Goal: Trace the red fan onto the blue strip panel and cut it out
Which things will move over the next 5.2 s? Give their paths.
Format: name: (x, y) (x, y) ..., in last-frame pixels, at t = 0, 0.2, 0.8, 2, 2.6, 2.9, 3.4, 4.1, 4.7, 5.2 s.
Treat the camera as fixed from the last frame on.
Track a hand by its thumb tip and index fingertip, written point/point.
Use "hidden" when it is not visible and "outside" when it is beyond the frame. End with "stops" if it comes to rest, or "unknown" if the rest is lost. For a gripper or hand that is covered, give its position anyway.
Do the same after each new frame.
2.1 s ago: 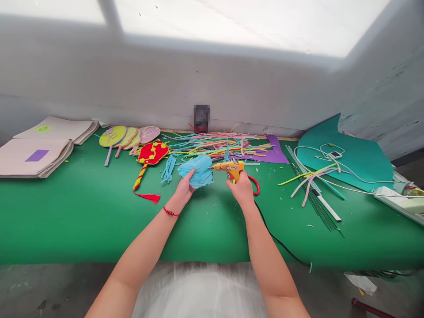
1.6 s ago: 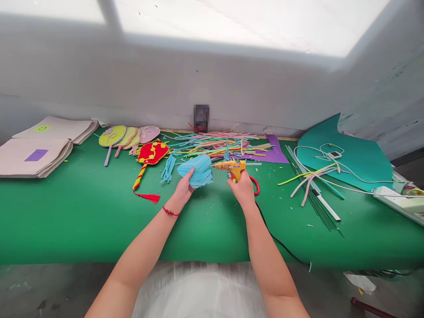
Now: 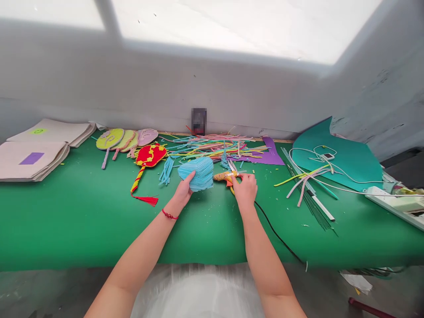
right hand: (232, 176)/(236, 178) (226, 174)/(224, 179) (213, 179)/(213, 180) (214, 180)/(214, 180) (214, 179)/(214, 179) (215, 178)/(215, 178) (217, 177)/(216, 177) (217, 177)/(217, 178) (232, 173)/(232, 174) (226, 183)/(234, 172)

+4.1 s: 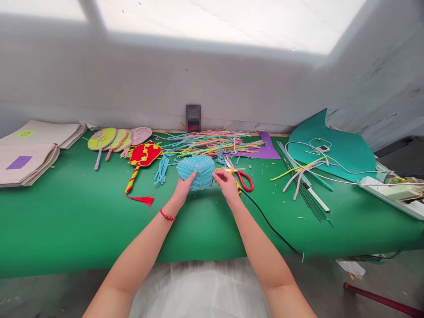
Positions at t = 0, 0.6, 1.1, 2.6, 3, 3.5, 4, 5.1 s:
yellow hot glue gun: (229, 174) (227, 175) (226, 174) (264, 170) stops
left hand: (197, 171)/(196, 167) (196, 171)/(194, 169) (192, 169)/(191, 166) (202, 175)/(200, 172) (197, 173)/(197, 171) (196, 172)/(197, 169) (202, 177)/(201, 174) (198, 173)/(194, 169)
right hand: (213, 174)/(213, 175) (228, 170)/(229, 170) (223, 180)/(230, 168) (219, 166)/(222, 162) (212, 170)/(212, 171) (210, 171)/(210, 172) (214, 167)/(214, 167) (215, 167)/(213, 170)

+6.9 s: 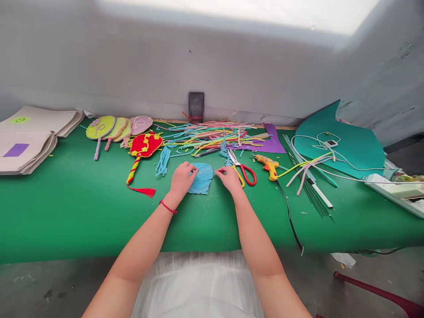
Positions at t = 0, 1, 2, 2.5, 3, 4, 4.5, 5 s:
left hand: (196, 170)/(196, 173) (206, 182)/(207, 180) (189, 158)/(201, 160) (188, 156)/(202, 160) (183, 166)/(183, 164) (182, 170)/(184, 166) (206, 179)/(206, 168) (216, 186)/(216, 171)
right hand: (216, 172)/(216, 174) (213, 181)/(213, 180) (208, 167)/(208, 171) (209, 165)/(208, 172) (217, 165)/(214, 167) (214, 170)/(210, 165) (215, 164)/(212, 165) (218, 162)/(214, 164)

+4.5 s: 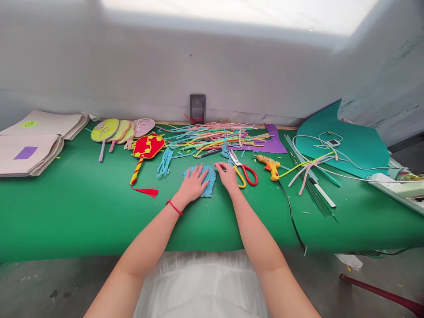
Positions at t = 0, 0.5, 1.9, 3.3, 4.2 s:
left hand: (207, 179)/(208, 168) (218, 186)/(217, 171) (191, 174)/(190, 170) (193, 170)/(194, 165) (192, 170)/(193, 166)
right hand: (217, 165)/(214, 166) (219, 163)/(216, 165) (215, 183)/(221, 181) (218, 165)/(217, 165) (234, 178)/(227, 167)

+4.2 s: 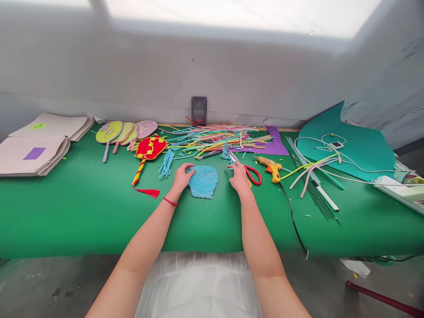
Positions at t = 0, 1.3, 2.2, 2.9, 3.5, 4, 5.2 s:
left hand: (193, 171)/(195, 167) (210, 184)/(211, 183) (201, 171)/(204, 177) (207, 176)/(205, 179) (210, 183)/(211, 183) (207, 178)/(209, 179) (205, 174)/(206, 178)
right hand: (235, 179)/(228, 168) (218, 184)/(216, 182) (218, 180)/(217, 181) (217, 184)/(218, 182) stops

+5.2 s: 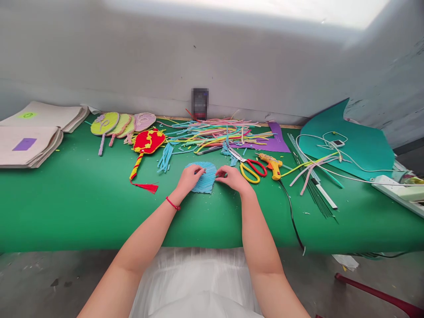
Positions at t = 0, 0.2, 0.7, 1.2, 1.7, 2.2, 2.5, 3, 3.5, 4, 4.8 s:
left hand: (204, 169)/(205, 174) (204, 170)/(205, 174) (204, 169)/(205, 174) (204, 169)/(205, 174) (207, 170)/(206, 166) (209, 171)/(209, 166) (209, 169)/(208, 166) (210, 169)/(208, 166) (208, 168)/(207, 166) (203, 170)/(204, 173) (204, 178)/(205, 181)
right hand: (216, 180)/(215, 177) (216, 180)/(215, 178) (216, 180)/(214, 178) (216, 179)/(214, 178) (207, 178)/(205, 170) (206, 178)/(204, 177) (208, 175)/(206, 175) (207, 175)/(206, 175) (209, 172)/(209, 174) (222, 160)/(222, 167) (218, 164)/(222, 169)

